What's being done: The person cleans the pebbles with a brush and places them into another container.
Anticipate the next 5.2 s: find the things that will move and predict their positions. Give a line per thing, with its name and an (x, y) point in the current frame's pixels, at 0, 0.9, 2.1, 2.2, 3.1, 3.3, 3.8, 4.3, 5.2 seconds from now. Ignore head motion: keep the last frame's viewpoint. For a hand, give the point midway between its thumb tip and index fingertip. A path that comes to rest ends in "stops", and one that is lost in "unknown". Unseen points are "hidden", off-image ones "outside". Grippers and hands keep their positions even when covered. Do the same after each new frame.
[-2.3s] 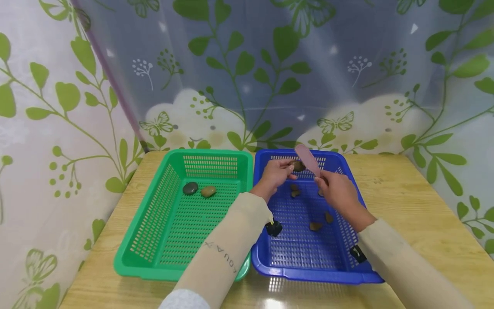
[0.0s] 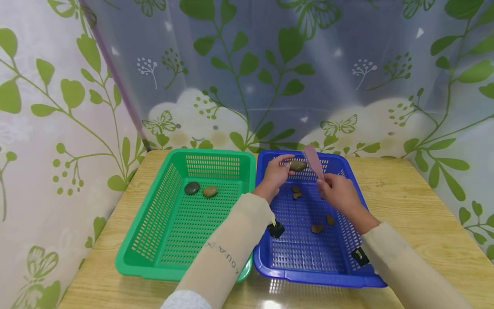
pink cleaning brush: (316, 165) (308, 165) (309, 163) (310, 163) (306, 164) (307, 164) (314, 161) (303, 165) (314, 163)

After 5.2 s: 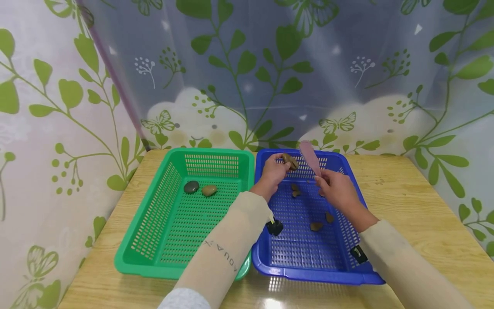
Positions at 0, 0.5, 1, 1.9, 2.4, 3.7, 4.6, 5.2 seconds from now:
pink cleaning brush: (313, 161) (302, 166) (314, 164) (305, 165) (320, 160) (314, 161) (310, 160) (307, 158)

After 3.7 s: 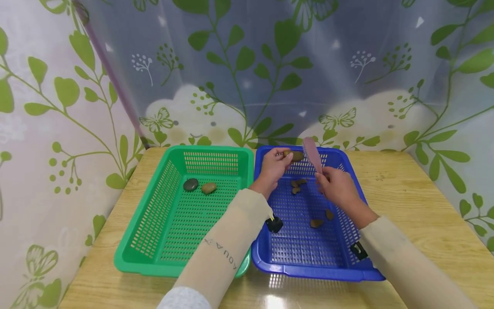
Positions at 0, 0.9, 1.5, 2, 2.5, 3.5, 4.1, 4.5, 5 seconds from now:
pink cleaning brush: (314, 158) (310, 157) (307, 155) (306, 160) (301, 159) (313, 156) (299, 159) (303, 158) (308, 154)
right hand: (312, 174) (310, 175) (307, 171) (307, 177) (304, 174) (311, 171) (302, 172) (305, 174) (308, 172)

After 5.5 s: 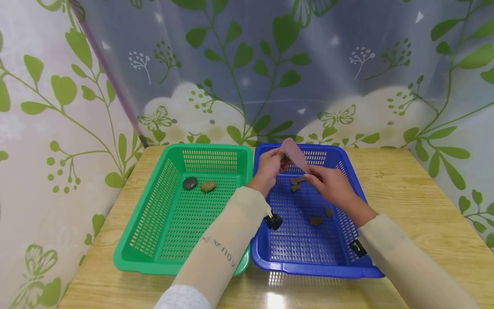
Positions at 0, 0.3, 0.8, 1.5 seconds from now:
pink cleaning brush: (299, 158) (304, 157) (311, 157) (310, 166)
brown oblong pebble: (286, 158) (289, 156) (277, 149) (240, 161)
left hand: (283, 150) (285, 149) (275, 142) (242, 154)

